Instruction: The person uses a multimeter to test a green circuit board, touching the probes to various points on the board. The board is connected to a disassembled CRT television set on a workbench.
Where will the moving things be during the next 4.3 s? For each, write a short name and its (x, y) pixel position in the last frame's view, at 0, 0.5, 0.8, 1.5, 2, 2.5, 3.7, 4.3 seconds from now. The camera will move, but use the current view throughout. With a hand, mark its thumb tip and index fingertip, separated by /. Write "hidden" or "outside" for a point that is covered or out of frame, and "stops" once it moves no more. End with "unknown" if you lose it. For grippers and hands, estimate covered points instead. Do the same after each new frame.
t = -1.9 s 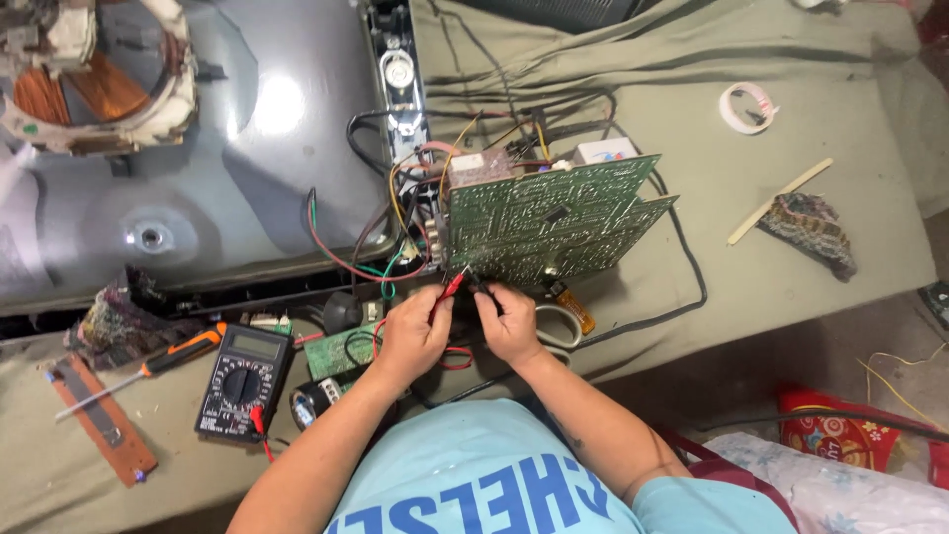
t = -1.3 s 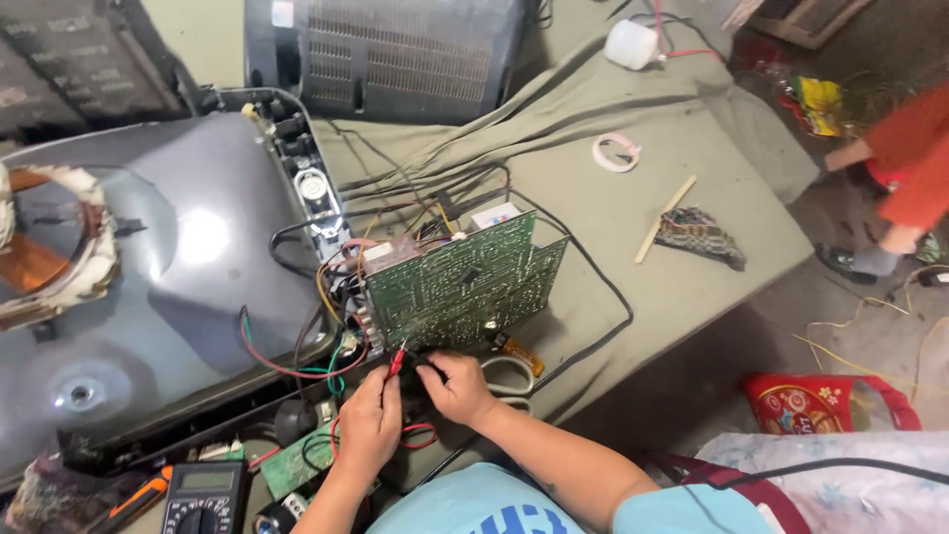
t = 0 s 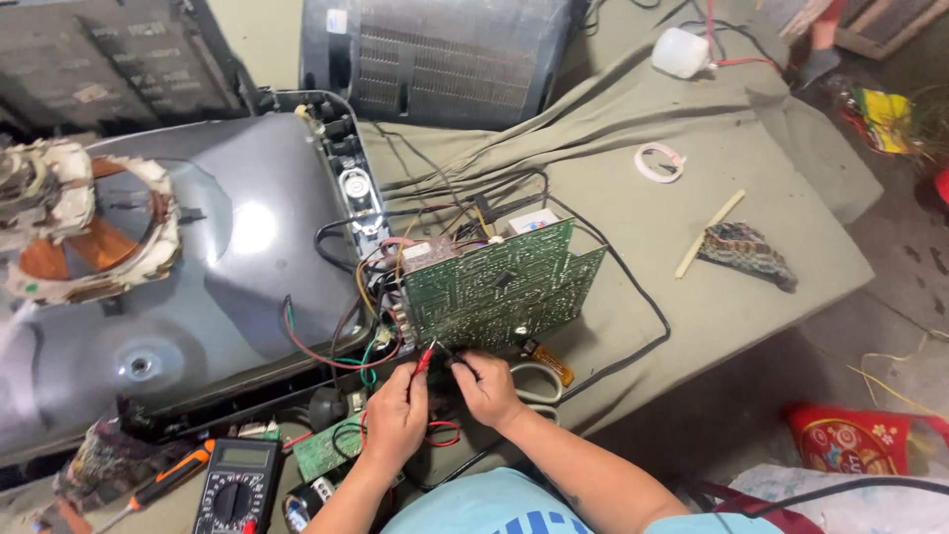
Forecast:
right hand: (456, 362)/(452, 371) (459, 363)/(457, 369) (459, 360)/(462, 357) (451, 368)/(456, 379) (453, 367)/(458, 382) (454, 367)/(456, 381) (466, 363)/(465, 371) (478, 363)/(467, 368)

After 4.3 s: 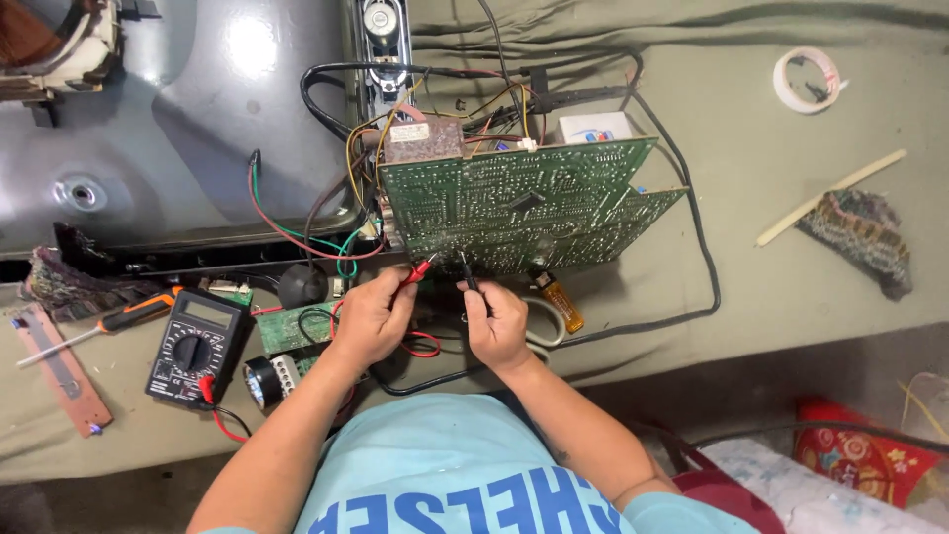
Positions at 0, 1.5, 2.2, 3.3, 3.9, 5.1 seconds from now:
red multimeter probe: (418, 273) (425, 257) (427, 263) (437, 268) stops
left hand: (411, 286)/(412, 285) (419, 271)/(424, 263) (418, 279)/(419, 269) (432, 285)/(423, 285) stops

